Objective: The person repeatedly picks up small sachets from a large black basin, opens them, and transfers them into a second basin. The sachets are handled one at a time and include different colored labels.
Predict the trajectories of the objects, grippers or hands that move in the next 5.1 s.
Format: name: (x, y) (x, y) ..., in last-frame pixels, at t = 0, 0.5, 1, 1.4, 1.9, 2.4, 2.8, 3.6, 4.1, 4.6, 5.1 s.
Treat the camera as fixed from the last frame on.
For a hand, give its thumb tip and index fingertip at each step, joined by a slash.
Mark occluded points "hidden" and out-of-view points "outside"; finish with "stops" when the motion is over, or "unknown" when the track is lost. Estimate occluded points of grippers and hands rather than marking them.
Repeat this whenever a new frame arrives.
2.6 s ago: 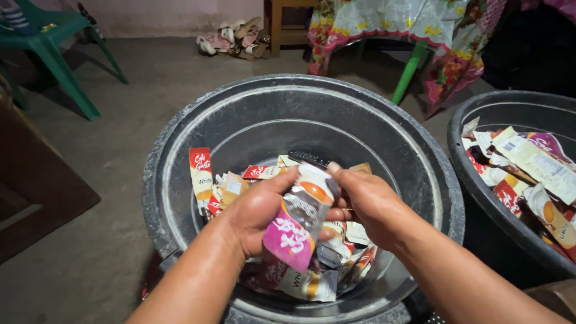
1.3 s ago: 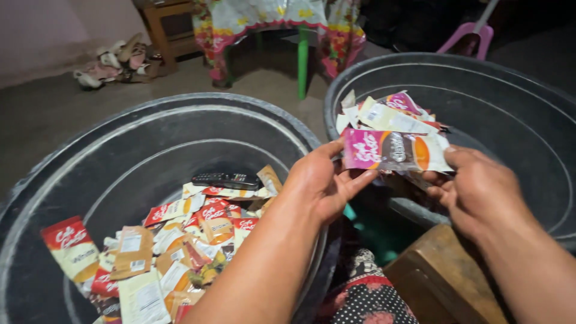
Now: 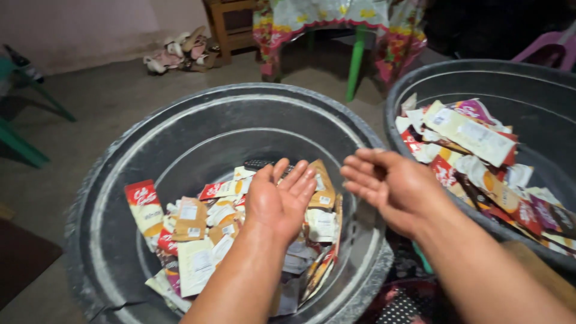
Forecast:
red and cream White coffee sachet: hidden hidden hidden hidden (211, 203) (189, 213) (199, 201) (201, 186) (205, 195) (191, 185) (196, 187)
small pink and yellow rag: hidden (274, 277) (274, 277) (274, 277) (274, 277) (246, 256) (217, 191) (199, 205) (211, 182) (196, 209) (198, 208)
left hand: (268, 168)/(288, 160) (247, 219)/(257, 223) (247, 220)/(256, 228) (248, 220)/(257, 225) (215, 201)/(225, 197) (179, 208)/(205, 210) (196, 189)/(220, 184) (194, 183)/(220, 185) (199, 179)/(227, 173) (183, 180)/(215, 176) (182, 172)/(209, 171)
right hand: (375, 154)/(359, 156) (282, 222)/(293, 229) (277, 247)/(295, 234) (293, 225)/(300, 226) (238, 214)/(238, 221) (246, 267)/(244, 251) (213, 203)/(210, 192) (192, 224)/(192, 202) (206, 193)/(207, 180) (192, 226)/(192, 213) (196, 221)/(196, 210)

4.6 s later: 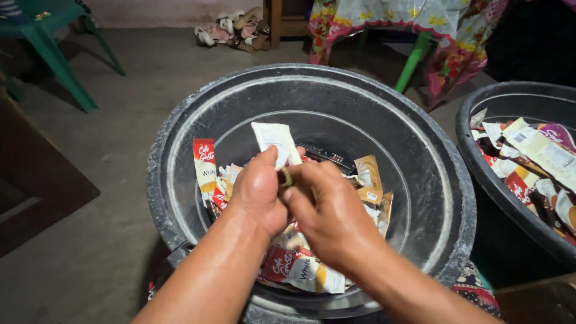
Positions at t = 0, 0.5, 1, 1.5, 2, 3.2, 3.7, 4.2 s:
red and cream White coffee sachet: (278, 155) (285, 157) (287, 165) (301, 193) (307, 202) (284, 168) (277, 171) (278, 151)
left hand: (272, 148)/(302, 151) (274, 140)/(301, 143) (262, 138)/(305, 150) (297, 140)/(328, 144) (298, 147)/(334, 153) (236, 139)/(310, 159) (252, 144)/(272, 146) (249, 140)/(270, 140)
right hand: (294, 192)/(292, 180) (296, 188)/(294, 178) (293, 195)/(286, 178) (298, 144)/(294, 128) (294, 141)/(288, 129) (294, 202)/(275, 195) (291, 206)/(275, 199) (297, 169)/(300, 153)

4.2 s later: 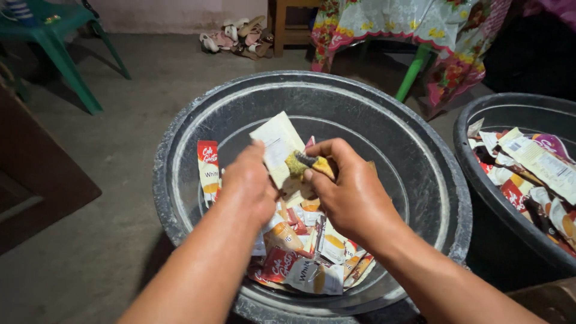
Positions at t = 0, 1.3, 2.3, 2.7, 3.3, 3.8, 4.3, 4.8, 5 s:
red and cream White coffee sachet: (283, 155) (286, 159) (307, 185) (310, 184) (313, 186) (318, 198) (310, 187) (312, 189) (307, 185)
small pink and yellow rag: (308, 165) (282, 186) (305, 125) (313, 126) (332, 132) (319, 131) (322, 138) (332, 131) (324, 161)
left hand: (255, 144)/(276, 143) (270, 135)/(312, 146) (294, 129)/(338, 140) (312, 150)/(340, 148) (307, 160)/(338, 164) (317, 171)/(344, 176) (301, 161)/(330, 164) (301, 157)/(332, 164) (298, 154)/(327, 157)
right hand: (303, 172)/(305, 156) (288, 197)/(283, 175) (306, 140)/(301, 124) (316, 136)/(312, 122) (330, 140)/(336, 115) (323, 144)/(321, 124) (322, 152)/(318, 130) (335, 145)/(331, 122) (322, 179)/(316, 160)

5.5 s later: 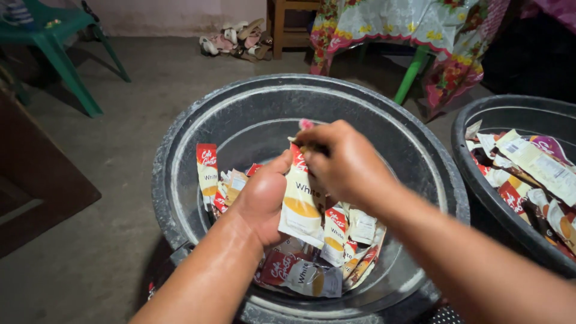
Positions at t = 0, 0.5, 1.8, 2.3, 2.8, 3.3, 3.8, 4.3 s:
red and cream White coffee sachet: (303, 193) (297, 193) (291, 198) (297, 188) (302, 193) (314, 174) (292, 165) (287, 162)
small pink and yellow rag: (307, 139) (309, 130) (290, 152) (312, 140) (324, 147) (346, 127) (305, 186) (302, 193)
left hand: (296, 147)/(330, 157) (260, 137)/(325, 151) (263, 135)/(323, 150) (286, 154)/(317, 162) (299, 151)/(329, 158) (304, 162)/(337, 166) (287, 153)/(320, 158) (276, 155)/(312, 162)
right hand: (306, 152)/(301, 135) (304, 146)/(302, 127) (290, 163)/(279, 145) (312, 154)/(309, 137) (316, 158)/(316, 140) (342, 137)/(345, 123) (311, 190)/(303, 168) (307, 201)/(291, 180)

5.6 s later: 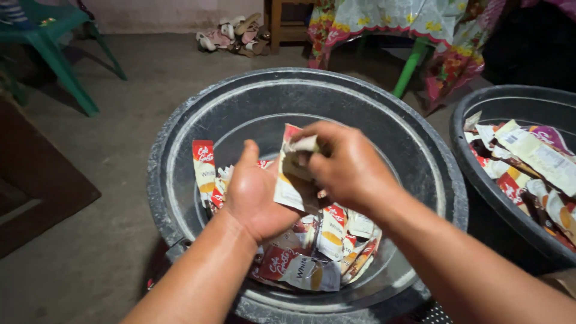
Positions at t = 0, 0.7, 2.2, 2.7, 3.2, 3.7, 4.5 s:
red and cream White coffee sachet: (293, 173) (279, 165) outside outside outside hidden hidden
red and cream White coffee sachet: (332, 231) (332, 231) (332, 231) (332, 231) (332, 231) (322, 213) (304, 180)
small pink and yellow rag: (301, 153) (296, 255) stops
left hand: (249, 140)/(316, 142) (261, 151)/(296, 158) (534, 148)/(526, 154) (465, 154)/(463, 159) (335, 164)/(343, 165) (296, 205)/(304, 208) (298, 168)/(310, 168)
right hand: (295, 157)/(281, 137) (316, 202)/(319, 197) outside outside (409, 164)/(399, 163) (327, 225)/(341, 234) (315, 174)/(308, 181)

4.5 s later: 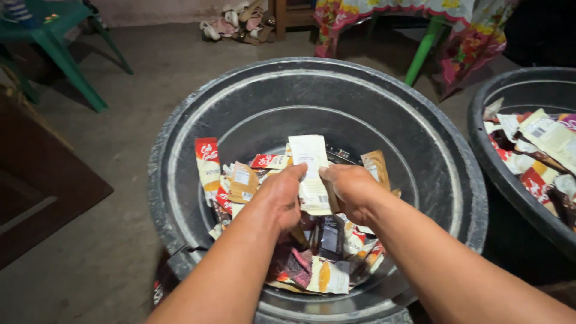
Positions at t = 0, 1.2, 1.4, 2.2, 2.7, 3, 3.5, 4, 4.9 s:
red and cream White coffee sachet: (311, 174) (272, 141) (293, 153) (269, 140) (275, 144) (275, 139) (281, 149) (295, 149) (293, 168)
small pink and yellow rag: (298, 264) (270, 164) (296, 146) (281, 166) (304, 154) (288, 170) (285, 176) (282, 186) (277, 154)
left hand: (305, 162)/(318, 161) (268, 131)/(286, 140) (289, 140)/(309, 139) (257, 131)/(287, 131) (259, 132)/(296, 130) (265, 131)/(302, 135) (271, 135)/(282, 112) (281, 142)/(309, 145) (260, 117)/(309, 121)
right hand: (323, 168)/(316, 175) (288, 178)/(288, 164) (308, 146)/(308, 128) (288, 178)/(292, 164) (310, 161)/(313, 148) (293, 168)/(294, 155) (293, 171)/(298, 157) (301, 191)/(294, 172) (298, 160)/(287, 143)

